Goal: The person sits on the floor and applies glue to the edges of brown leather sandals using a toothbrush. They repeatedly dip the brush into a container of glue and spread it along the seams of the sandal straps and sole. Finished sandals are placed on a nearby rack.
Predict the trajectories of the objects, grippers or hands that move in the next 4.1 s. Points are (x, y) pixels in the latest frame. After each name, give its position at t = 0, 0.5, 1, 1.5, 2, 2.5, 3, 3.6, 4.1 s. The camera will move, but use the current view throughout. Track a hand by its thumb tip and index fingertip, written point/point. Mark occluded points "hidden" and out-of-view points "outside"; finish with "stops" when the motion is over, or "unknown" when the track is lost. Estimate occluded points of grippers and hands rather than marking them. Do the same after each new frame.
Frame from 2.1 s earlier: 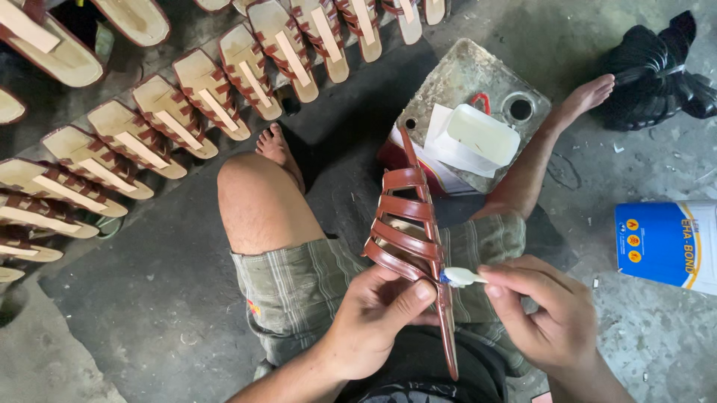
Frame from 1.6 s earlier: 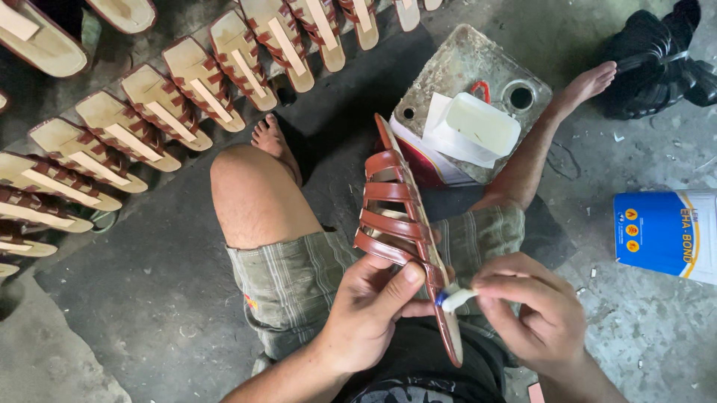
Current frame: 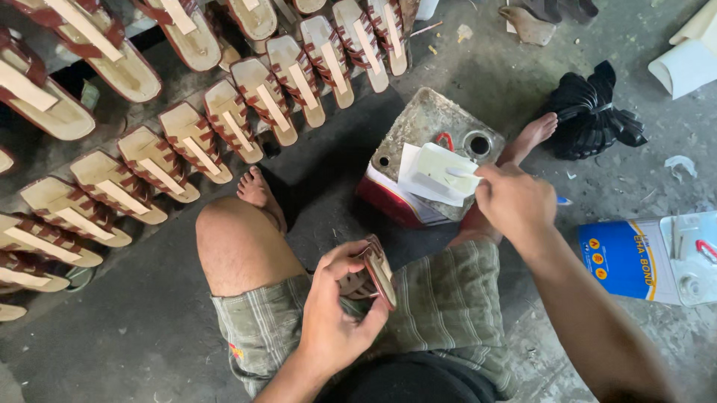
white and blue toothbrush: (493, 182) (446, 313) (451, 315) (453, 301) (463, 261) (459, 269) (460, 288) (461, 288) (464, 294)
brown leather strappy sandal: (370, 275) (399, 275) (402, 269) (412, 291) (415, 320) (416, 322) (409, 322) stops
left hand: (385, 296)/(355, 261) (404, 304)/(401, 305) (405, 295)/(407, 295) (416, 311)/(410, 280) (414, 326)/(417, 274) (412, 320)/(419, 267) (405, 312)/(411, 278) (404, 306)/(412, 299) (398, 300)/(408, 294)
right hand: (484, 184)/(483, 177) (452, 317)/(444, 305) (452, 323)/(450, 309) (457, 309)/(457, 296) (464, 272)/(464, 257) (459, 276)/(459, 263) (462, 288)/(464, 279) stops

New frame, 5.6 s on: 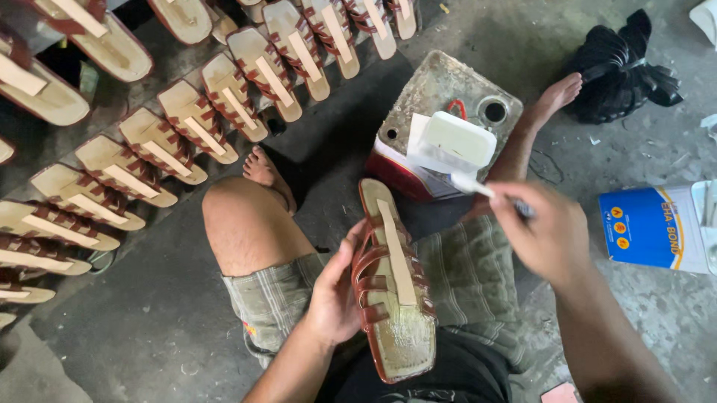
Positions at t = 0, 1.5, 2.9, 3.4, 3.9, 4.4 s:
white and blue toothbrush: (491, 194) (455, 283) (464, 314) (466, 317) (504, 284) (498, 153)
left hand: (347, 247)/(379, 219) (400, 292)/(404, 282) (391, 285)/(398, 274) (397, 298)/(398, 285) (386, 282)/(392, 258) (349, 276)/(373, 241)
right hand: (497, 203)/(496, 191) (459, 286)/(457, 275) (468, 310)/(467, 302) (470, 317)/(467, 304) (501, 273)/(497, 265) (477, 153)/(476, 148)

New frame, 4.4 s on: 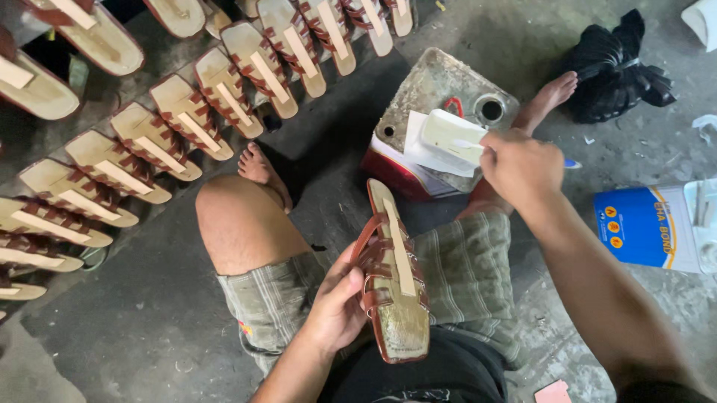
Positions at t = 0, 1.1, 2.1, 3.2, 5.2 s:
white and blue toothbrush: (510, 153) (467, 289) (456, 311) (402, 317) hidden
brown leather strappy sandal: (394, 272) (398, 267) (389, 261) (364, 288) hidden
left hand: (353, 274)/(378, 238) (400, 298)/(392, 242) (388, 291)/(380, 239) (338, 236)/(387, 259) (330, 172)/(322, 160)
right hand: (488, 153)/(488, 147) (471, 290)/(471, 278) (463, 312)/(461, 304) (405, 317)/(410, 284) unknown

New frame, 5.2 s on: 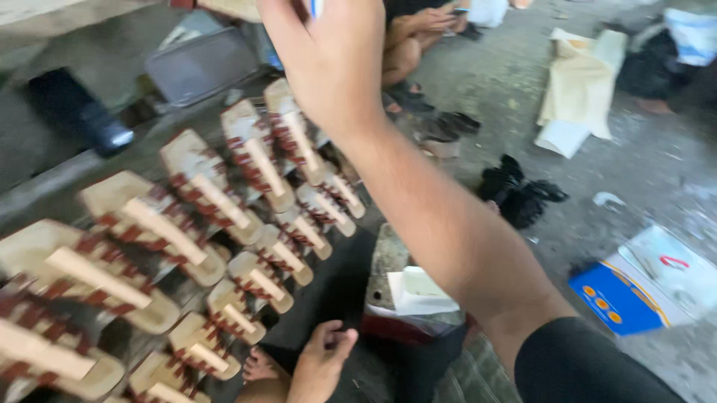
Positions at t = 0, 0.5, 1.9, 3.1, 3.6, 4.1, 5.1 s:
white and blue toothbrush: (314, 6) (467, 394) (500, 333) (515, 392) (516, 392) (512, 400) outside
brown leather strappy sandal: (237, 8) (366, 390) (434, 396) (437, 383) (443, 383) (459, 388) outside
left hand: (350, 335)/(338, 326) (294, 356)/(297, 336) outside/(418, 392) outside outside outside outside
right hand: outside/(306, 9) outside (511, 345)/(497, 329) (525, 399)/(515, 385) (527, 397)/(519, 383) outside/(518, 397) outside/(524, 402)

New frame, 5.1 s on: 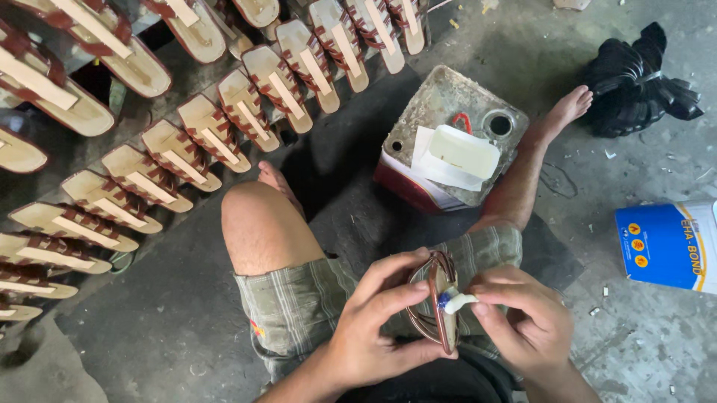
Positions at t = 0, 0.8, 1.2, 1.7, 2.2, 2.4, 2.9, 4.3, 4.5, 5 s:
white and blue toothbrush: (475, 298) (482, 306) (486, 320) (476, 297) (483, 296) (477, 308) (473, 280) (461, 278) (462, 285) (470, 292)
brown leather strappy sandal: (435, 302) (440, 325) (435, 340) (420, 332) (417, 329) (415, 329) (420, 334) (420, 302) stops
left hand: (449, 358)/(428, 286) (439, 376)/(427, 259) (429, 374)/(426, 253) (408, 311)/(412, 243) (406, 303)/(409, 242) (406, 301)/(404, 233) (391, 314)/(411, 254) (406, 283)/(396, 227) stops
right hand: (477, 302)/(480, 292) (485, 304)/(491, 295) (491, 313)/(496, 306) (476, 296)/(479, 288) (492, 294)/(493, 288) (486, 303)/(485, 296) (477, 286)/(472, 274) (465, 285)/(462, 272) (463, 288)/(463, 275) (471, 294)/(468, 281)

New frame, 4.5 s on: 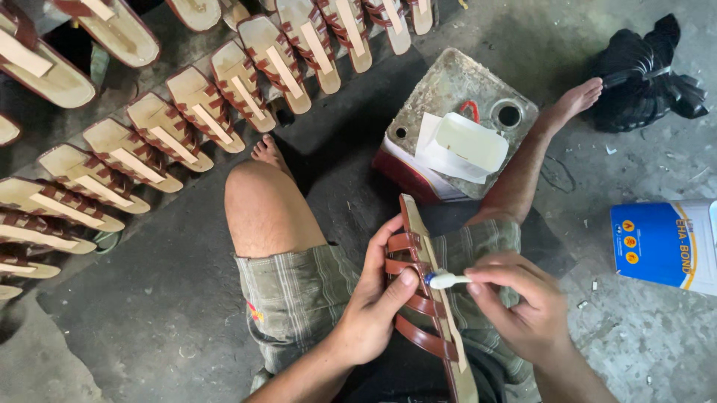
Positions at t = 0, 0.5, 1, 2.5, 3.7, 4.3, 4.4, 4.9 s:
white and blue toothbrush: (470, 280) (479, 288) (485, 303) (501, 230) (466, 287) (477, 285) (476, 288) (479, 310)
brown leather strappy sandal: (429, 298) (428, 299) (430, 297) (387, 274) (415, 293) (418, 294) (416, 290) (405, 276)
left hand: (414, 273)/(403, 219) (414, 276)/(401, 219) (431, 326)/(401, 217) (344, 245)/(378, 216) (408, 284)/(378, 212) (419, 298)/(387, 220) (418, 296)/(381, 217) (413, 300)/(360, 210)
right hand: (471, 283)/(472, 271) (479, 290)/(478, 277) (490, 302)/(491, 294) (507, 242)/(505, 227) (469, 293)/(466, 282) (480, 289)/(478, 276) (477, 294)/(476, 281) (486, 311)/(487, 302)

